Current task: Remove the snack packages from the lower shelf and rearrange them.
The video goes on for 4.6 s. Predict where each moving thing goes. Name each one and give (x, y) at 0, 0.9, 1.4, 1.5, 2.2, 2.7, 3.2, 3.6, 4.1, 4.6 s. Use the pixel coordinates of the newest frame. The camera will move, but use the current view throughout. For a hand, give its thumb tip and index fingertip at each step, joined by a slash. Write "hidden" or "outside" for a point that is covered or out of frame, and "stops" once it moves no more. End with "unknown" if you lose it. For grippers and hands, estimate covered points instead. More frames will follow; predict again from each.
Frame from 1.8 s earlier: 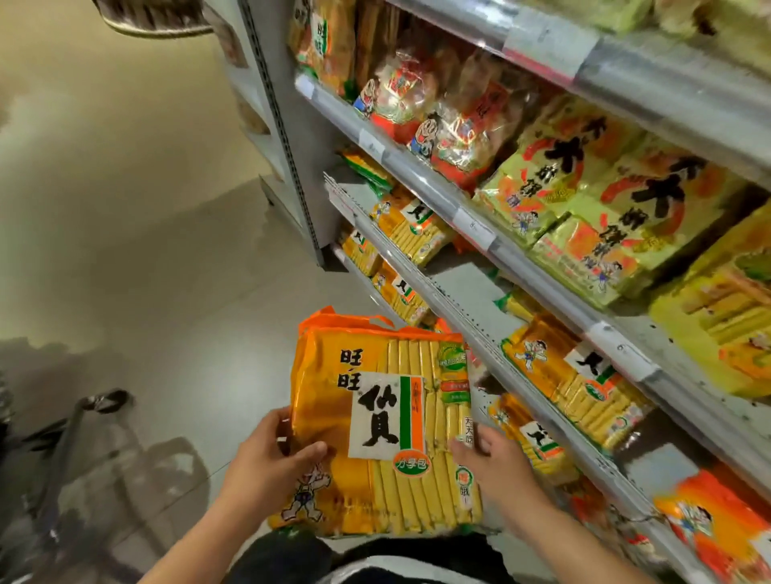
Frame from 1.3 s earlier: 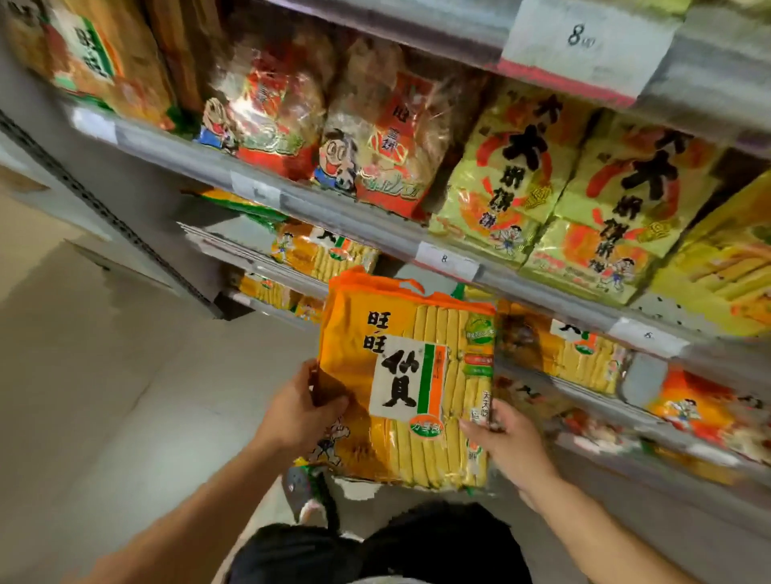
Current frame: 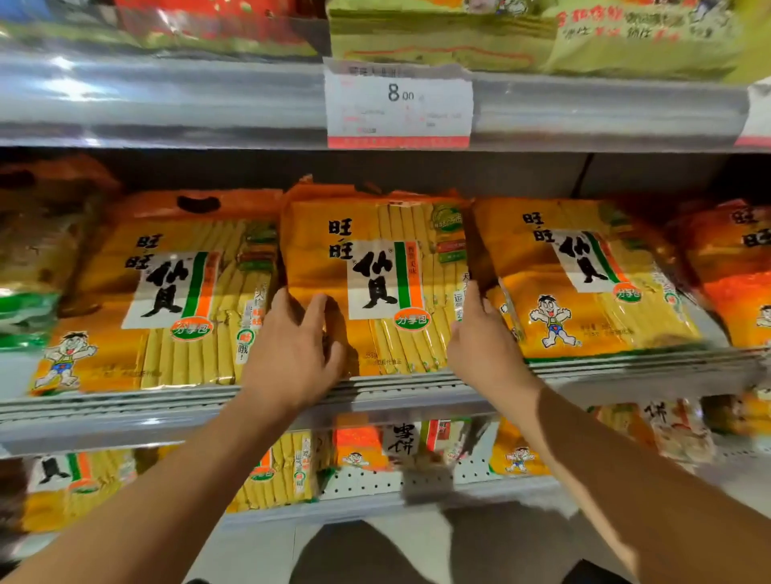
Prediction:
yellow senbei rice cracker pack: (376, 283) (385, 299) (385, 299) (385, 299) (385, 299) (385, 299) (385, 299) (385, 299) hidden hidden
red-orange snow rice cracker pack: (400, 443) (400, 443) (400, 449) (407, 449) (488, 510) hidden hidden hidden hidden outside
left hand: (340, 340)/(320, 299) (341, 348)/(333, 326) (339, 349)/(332, 326) (339, 350)/(332, 327) (375, 457)/(346, 406) unknown
right hand: (457, 333)/(472, 276) (446, 448)/(471, 419) (433, 438)/(446, 429) (432, 445)/(444, 430) (565, 550)/(555, 494) unknown

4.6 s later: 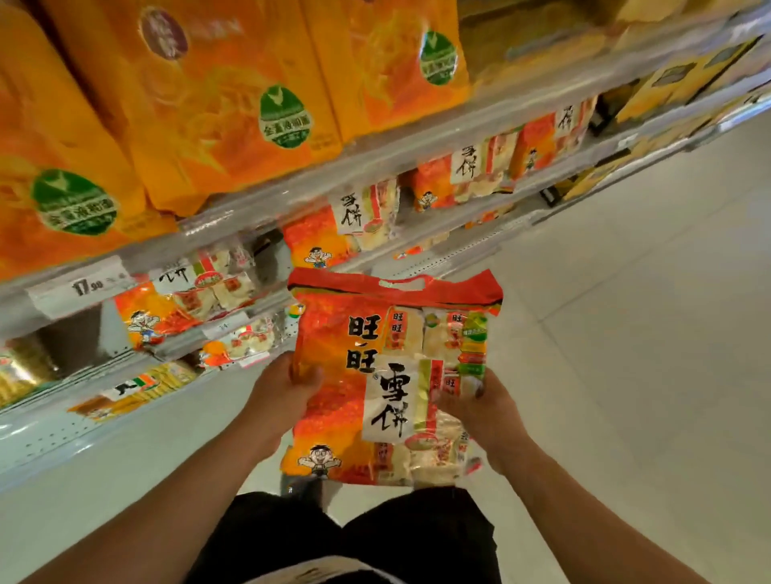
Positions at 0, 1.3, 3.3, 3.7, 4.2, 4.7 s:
red-orange snow rice cracker pack: (392, 379) (392, 314) (321, 274) (315, 294) stops
yellow senbei rice cracker pack: hidden (313, 274) (290, 372) (285, 372) (250, 466) outside
left hand: (323, 363)/(323, 359) (301, 285)/(282, 287) (291, 400)/(272, 398) (285, 400)/(264, 398) (259, 503)/(244, 511) outside
right hand: (429, 394)/(447, 370) (413, 314)/(412, 303) (329, 267)/(333, 253) (308, 336)/(312, 310) (279, 427)/(278, 401) outside

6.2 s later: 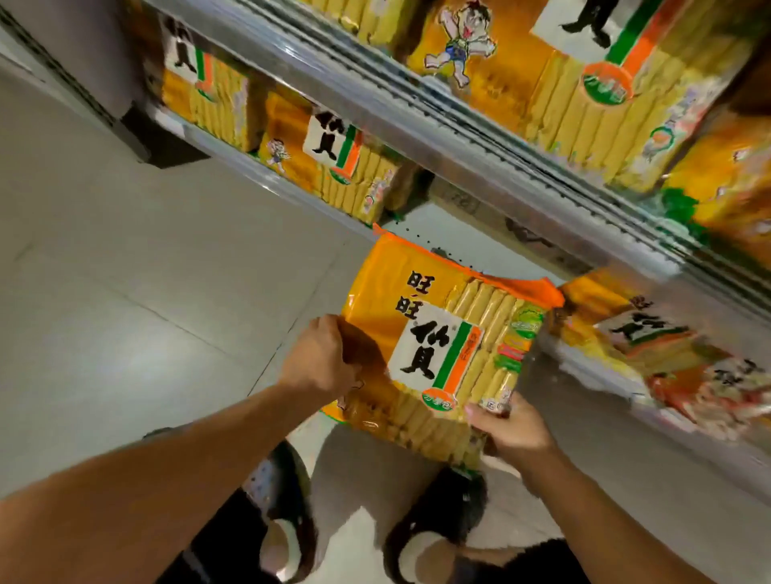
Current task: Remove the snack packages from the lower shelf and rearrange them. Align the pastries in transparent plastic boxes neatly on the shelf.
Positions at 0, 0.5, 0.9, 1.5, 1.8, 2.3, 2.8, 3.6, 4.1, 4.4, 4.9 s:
yellow senbei rice cracker pack: (436, 349) (493, 263) (500, 245) (496, 244) (504, 247) (504, 247) (504, 247) hidden hidden hidden hidden
left hand: (361, 370)/(345, 337) (430, 245)/(420, 218) (439, 219)/(428, 188) (431, 230)/(422, 201) (429, 248)/(418, 219) unknown
right hand: (465, 415)/(473, 401) (506, 284)/(524, 279) (521, 260)/(539, 261) (510, 266)/(524, 262) (524, 294)/(552, 289) unknown

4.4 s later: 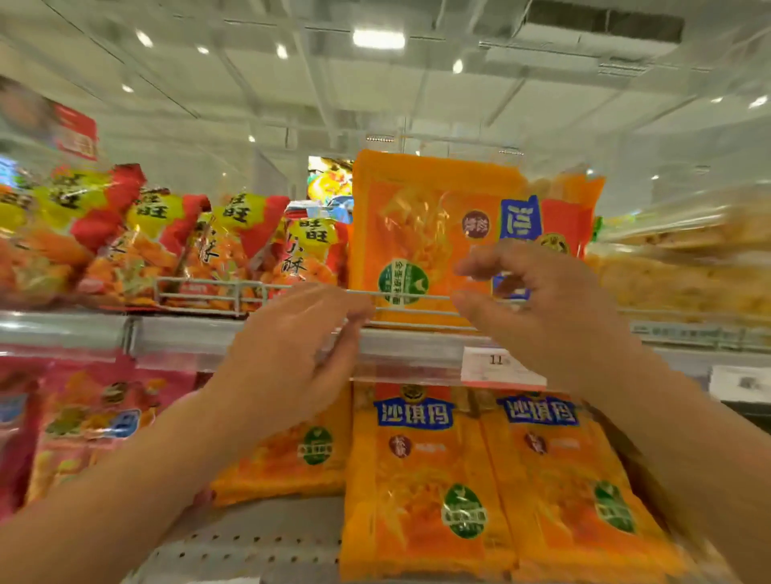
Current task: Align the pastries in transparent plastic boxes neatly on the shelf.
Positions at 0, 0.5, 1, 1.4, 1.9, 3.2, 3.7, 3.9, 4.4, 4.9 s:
tall orange sachima bag: (470, 241) (460, 251) (462, 254) (461, 251) (447, 109) (208, 570) (277, 451) (269, 447) (282, 453) (278, 461)
left hand: (357, 326)/(370, 312) (382, 282)/(384, 232) (416, 207)/(400, 124) (472, 215)/(440, 157) (408, 86)/(372, 77) (129, 561)/(127, 461) (235, 489)/(221, 433) (228, 476)/(211, 418) (242, 488)/(223, 442) (255, 506)/(235, 426)
right hand: (454, 298)/(452, 280) (427, 229)/(453, 161) (427, 228)/(457, 169) (468, 250)/(481, 166) (486, 241)/(544, 192) (232, 580)/(300, 502) (298, 424)/(341, 393) (300, 409)/(329, 388) (309, 433)/(336, 412) (379, 505)/(400, 458)

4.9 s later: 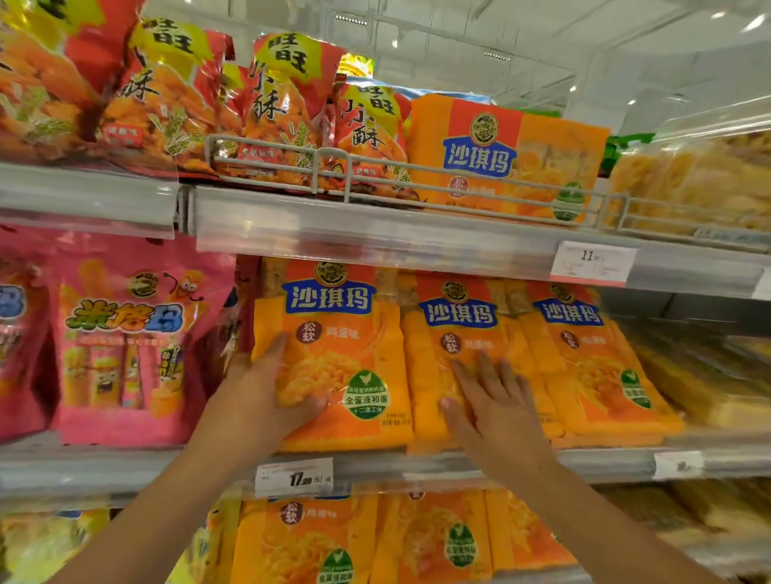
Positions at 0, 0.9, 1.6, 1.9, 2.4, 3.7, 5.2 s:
tall orange sachima bag: (334, 359) (336, 341) stops
wide orange sachima pack: (506, 163) (506, 163) (505, 167) (521, 163) (544, 161) (504, 167) (504, 167)
left hand: (324, 399)/(285, 325) (412, 282)/(407, 268) (475, 141)/(442, 141) (454, 141)/(425, 176) (417, 122)/(413, 116) (697, 261)/(678, 239) outside
right hand: (448, 394)/(453, 355) (518, 304)/(502, 282) (490, 142)/(497, 93) (509, 131)/(501, 110) (555, 102)/(524, 98) outside outside

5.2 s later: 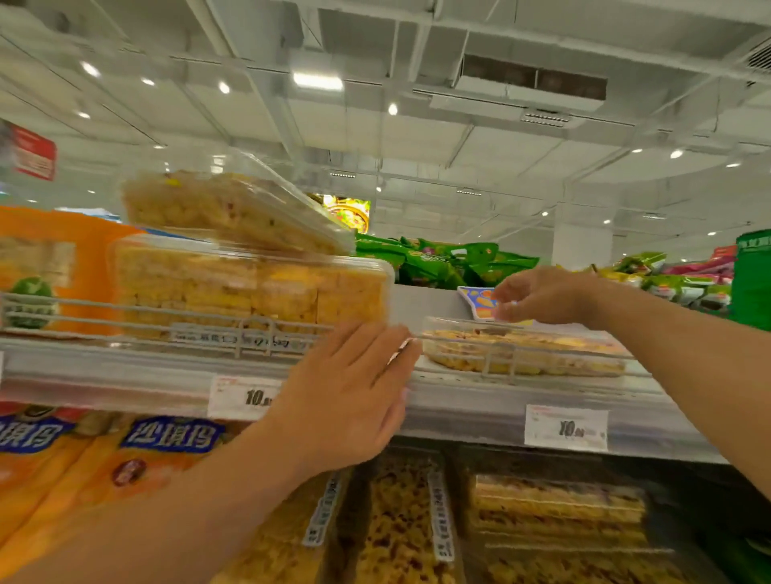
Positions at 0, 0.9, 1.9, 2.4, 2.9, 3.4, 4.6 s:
clear plastic box of raisin pastries: (524, 349) (520, 324) (497, 321) (492, 325) stops
clear plastic box of raisin pastries: (235, 207) (235, 207) (235, 207) (235, 207) (228, 209) (336, 221) (580, 211)
left hand: (401, 383)/(405, 342) (410, 379)/(394, 322) (413, 379)/(398, 322) (414, 381)/(402, 324) (358, 395)/(362, 334) (359, 396)/(365, 334) (486, 250)/(507, 193)
right hand: (491, 313)/(486, 301) (468, 330)/(469, 276) (448, 329)/(444, 252) (358, 171)/(358, 215) (232, 150)/(250, 201) (356, 222)/(341, 230) (661, 187)/(650, 196)

